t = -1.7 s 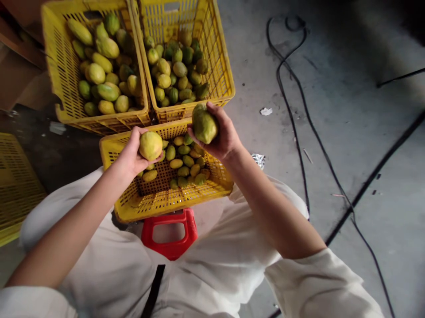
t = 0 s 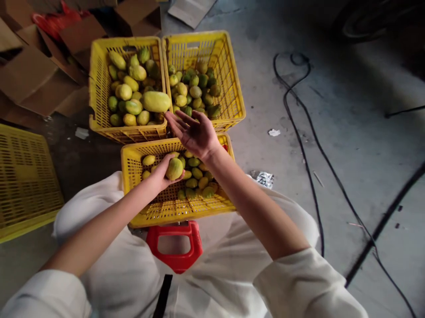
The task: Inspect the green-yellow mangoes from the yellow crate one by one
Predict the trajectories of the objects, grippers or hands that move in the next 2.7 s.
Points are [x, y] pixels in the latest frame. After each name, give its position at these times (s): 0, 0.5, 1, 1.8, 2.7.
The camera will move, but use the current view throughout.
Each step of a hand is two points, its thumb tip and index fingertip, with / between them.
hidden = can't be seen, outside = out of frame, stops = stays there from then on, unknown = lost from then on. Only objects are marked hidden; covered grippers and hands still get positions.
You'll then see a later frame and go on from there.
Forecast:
small round yellow mango: [175, 169] [177, 125] [199, 99] stops
left hand: [175, 156]/[175, 156] [165, 116]/[173, 115] [163, 146]/[162, 142] [159, 194]/[156, 171] [160, 190]/[159, 181]
right hand: [188, 107]/[181, 108] [236, 141]/[236, 129] [254, 144]/[253, 134] [262, 158]/[259, 159] [264, 157]/[261, 159]

